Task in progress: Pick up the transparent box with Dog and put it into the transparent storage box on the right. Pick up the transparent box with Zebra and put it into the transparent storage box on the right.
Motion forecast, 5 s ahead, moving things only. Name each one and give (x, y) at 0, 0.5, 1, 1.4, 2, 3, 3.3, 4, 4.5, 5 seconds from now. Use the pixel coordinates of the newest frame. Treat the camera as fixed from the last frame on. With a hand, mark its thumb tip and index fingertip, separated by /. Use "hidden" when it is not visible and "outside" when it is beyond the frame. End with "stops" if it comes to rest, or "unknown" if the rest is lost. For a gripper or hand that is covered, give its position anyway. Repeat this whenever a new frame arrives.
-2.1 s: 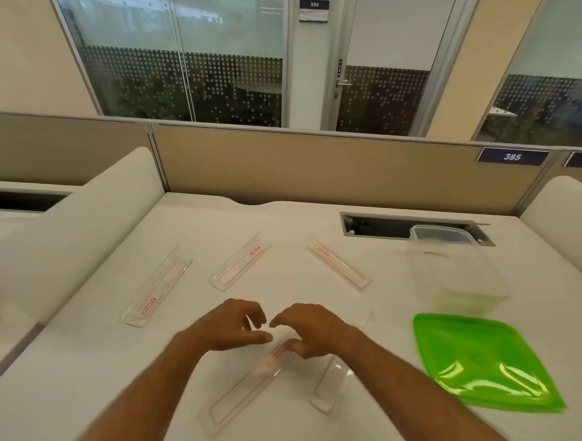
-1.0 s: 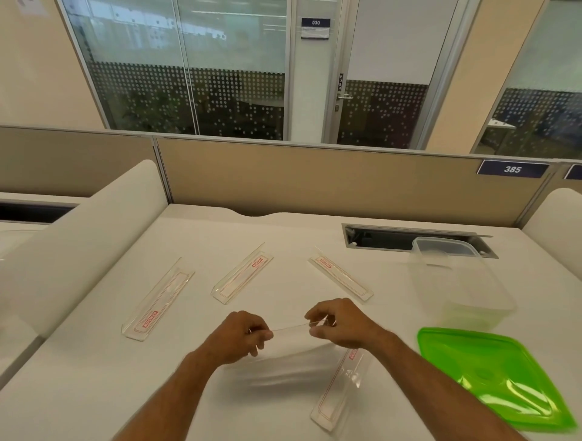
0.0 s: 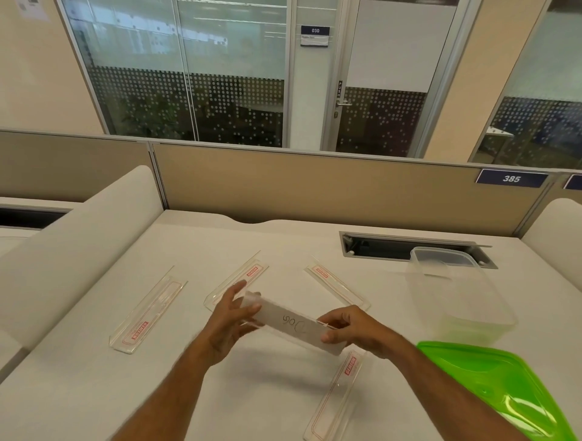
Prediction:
clear acrylic holder labeled Dog: (293, 325) (311, 291) (317, 301) (319, 305) (312, 292) (418, 263) (459, 270) (448, 293) stops
left hand: (265, 308)/(254, 285) (324, 319)/(291, 282) (313, 330)/(303, 299) (302, 333)/(289, 281) (281, 308)/(267, 269) (318, 303)/(296, 278) (317, 312)/(295, 287) (317, 311)/(296, 284) stops
right hand: (319, 337)/(315, 327) (299, 337)/(295, 308) (342, 289)/(347, 268) (352, 292)/(354, 276) (348, 294)/(352, 276) (404, 272)/(429, 264) (445, 284)/(472, 278) (445, 306)/(462, 302) (445, 307)/(465, 302) (430, 270)/(444, 261)

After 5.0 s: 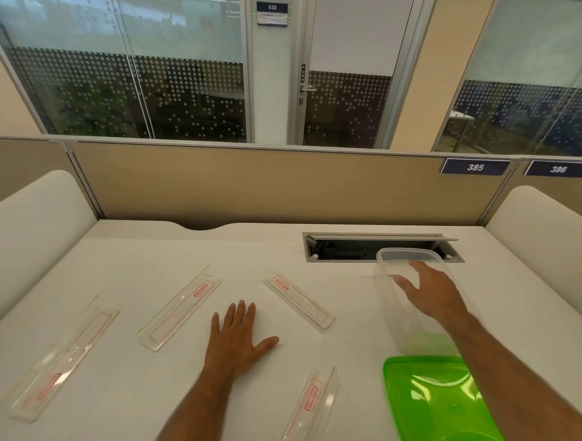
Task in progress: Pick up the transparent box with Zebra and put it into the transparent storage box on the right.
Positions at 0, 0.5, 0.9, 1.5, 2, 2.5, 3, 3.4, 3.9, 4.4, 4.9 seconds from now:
clear acrylic holder labeled Zebra: (306, 416) (306, 416) (298, 419) (304, 367) (303, 350) (294, 334) (295, 330) (295, 321) (297, 334) (305, 339) (405, 269)
left hand: (275, 336)/(249, 300) (283, 364)/(252, 315) (315, 414)/(295, 408) (278, 416)/(283, 399) (262, 394)/(266, 396) (247, 327)/(236, 321) (253, 332)/(254, 337) (251, 343)/(249, 329) (255, 353)/(255, 336) (267, 335)/(262, 318) (287, 354)/(267, 321)
right hand: (395, 277)/(410, 264) (333, 342)/(332, 302) (330, 406)/(310, 376) (332, 394)/(332, 386) (322, 392)/(313, 338) (319, 372)/(322, 333) (313, 366)/(317, 318) (318, 356)/(322, 315) (321, 380)/(314, 334) (295, 376)/(297, 333) (381, 273)/(409, 266)

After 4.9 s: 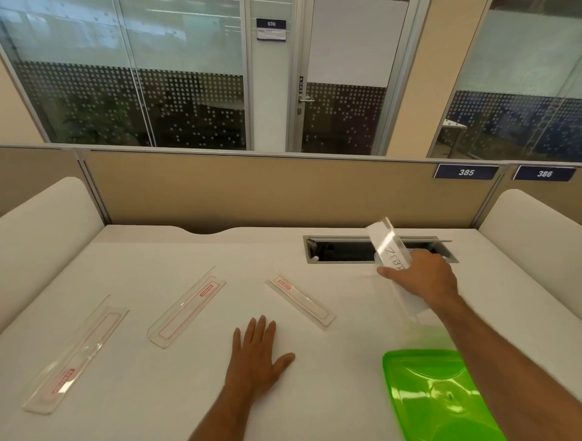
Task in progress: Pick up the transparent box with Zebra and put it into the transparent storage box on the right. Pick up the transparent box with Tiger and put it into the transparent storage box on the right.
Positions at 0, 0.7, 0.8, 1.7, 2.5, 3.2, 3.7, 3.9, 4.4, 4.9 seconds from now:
clear acrylic holder labeled Zebra: (401, 267) (404, 295) (403, 296) (391, 302) stops
clear acrylic holder labeled Tiger: (301, 299) (301, 299) (301, 299) (301, 299) (302, 296) (296, 309) (283, 306) (280, 313) (283, 289) (278, 267)
left hand: (291, 349)/(271, 319) (293, 331)/(271, 299) (293, 331)/(271, 299) (292, 326)/(270, 299) (277, 295)/(283, 275) (264, 327)/(272, 321) (266, 311)/(233, 284) (245, 290)/(240, 294) (238, 294)/(233, 277) (232, 270)/(226, 247)
right hand: (379, 270)/(405, 263) (393, 295)/(411, 291) (390, 298)/(408, 295) (392, 273)/(403, 273) (314, 307)/(315, 301) (312, 332)/(316, 289) (308, 331)/(312, 297) (314, 330)/(313, 302) (312, 299)/(327, 263) (313, 277)/(328, 239)

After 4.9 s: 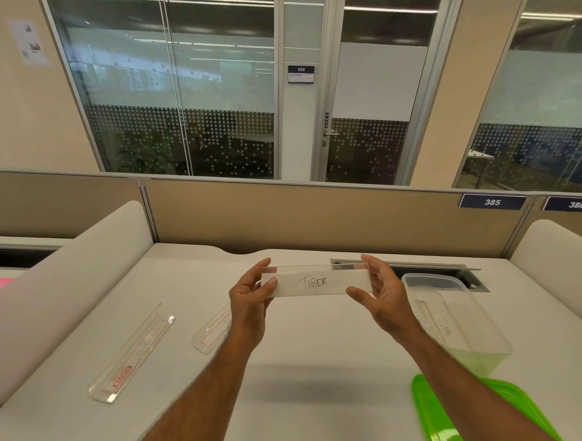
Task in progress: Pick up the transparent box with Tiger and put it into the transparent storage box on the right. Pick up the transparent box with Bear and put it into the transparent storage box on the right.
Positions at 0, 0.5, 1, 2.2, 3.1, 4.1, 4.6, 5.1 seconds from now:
clear acrylic holder labeled Tiger: (316, 281) (317, 287) (333, 308) (457, 313) (449, 330) (447, 322) stops
clear acrylic holder labeled Bear: (216, 327) (216, 327) (216, 327) (216, 327) (216, 327) (216, 327) (225, 324) (243, 329)
left hand: (275, 282)/(270, 262) (280, 285)/(274, 267) (300, 288)/(291, 275) (315, 338)/(295, 313) (315, 337)/(294, 312) (256, 323)/(242, 294) (217, 323)/(209, 310) (222, 319)/(225, 320)
right hand: (347, 292)/(360, 258) (346, 306)/(346, 273) (332, 326)/(328, 293) (439, 314)/(462, 311) (434, 332)/(457, 324) (300, 297)/(300, 279) (240, 306)/(233, 288) (263, 308)/(255, 304)

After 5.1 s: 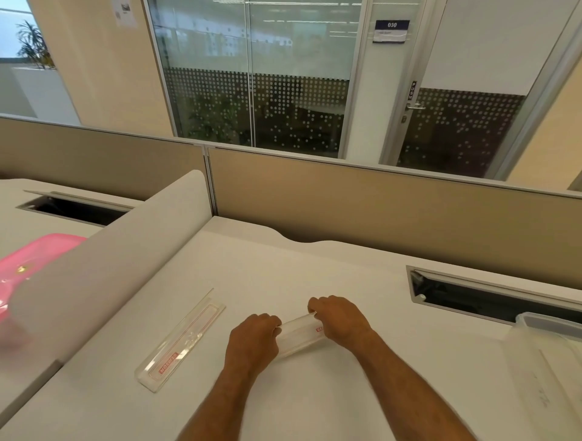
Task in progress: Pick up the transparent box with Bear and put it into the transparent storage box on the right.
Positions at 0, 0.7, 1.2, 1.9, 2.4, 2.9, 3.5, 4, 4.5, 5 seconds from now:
clear acrylic holder labeled Bear: (296, 335) (342, 337) (368, 327) (370, 297) (402, 319) (405, 313) (413, 309) (423, 343) (496, 330) outside
left hand: (276, 324)/(278, 323) (312, 310)/(315, 318) (318, 286)/(331, 306) (400, 323)/(367, 294) (398, 349)/(381, 305) (369, 312)/(357, 285) (369, 290)/(361, 280) (379, 314)/(374, 308) (390, 344)/(358, 305) (368, 381)/(336, 332)
right hand: (323, 317)/(313, 310) (366, 345)/(365, 312) (393, 324)/(400, 302) (372, 339)/(383, 301) (426, 295)/(433, 259) (436, 316)/(443, 288) (446, 319)/(453, 291) (426, 373)/(412, 314) (477, 344)/(501, 324) (573, 386)/outside

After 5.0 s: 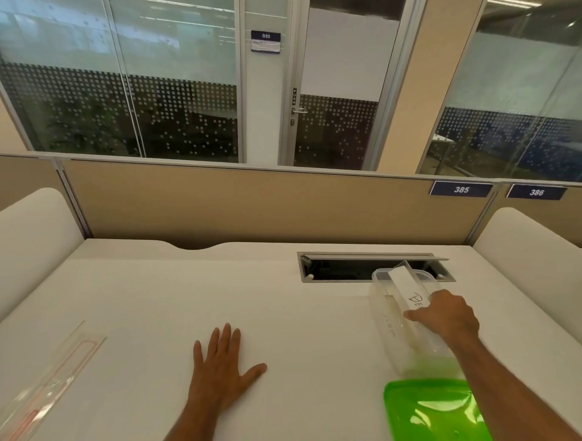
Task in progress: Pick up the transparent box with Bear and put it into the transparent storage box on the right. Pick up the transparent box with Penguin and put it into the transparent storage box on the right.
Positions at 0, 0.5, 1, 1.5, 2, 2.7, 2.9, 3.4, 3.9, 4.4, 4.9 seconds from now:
clear acrylic holder labeled Bear: (419, 304) (401, 320) (396, 324) (391, 326) (385, 329) stops
clear acrylic holder labeled Penguin: (50, 384) (50, 384) (50, 384) (50, 384) (50, 384) (50, 384) (48, 375) (60, 385) (114, 372) (180, 363) (218, 314)
left hand: (262, 363)/(234, 328) (262, 363)/(235, 326) (261, 362)/(235, 325) (260, 360)/(233, 322) (206, 365)/(171, 324) (67, 381)/(32, 357) (40, 388)/(22, 373) (38, 408)/(28, 412) (101, 366)/(104, 373) (154, 340)/(163, 356) (179, 299)/(189, 304)
right hand: (403, 314)/(431, 308) (385, 325)/(410, 323) (388, 327)/(410, 325) (367, 282)/(377, 271) (239, 333)/(252, 295) (95, 358)/(102, 321) (76, 357)/(66, 327) (90, 349)/(77, 347) (135, 359)/(137, 337) (200, 357)/(205, 327) (240, 308)/(246, 289)

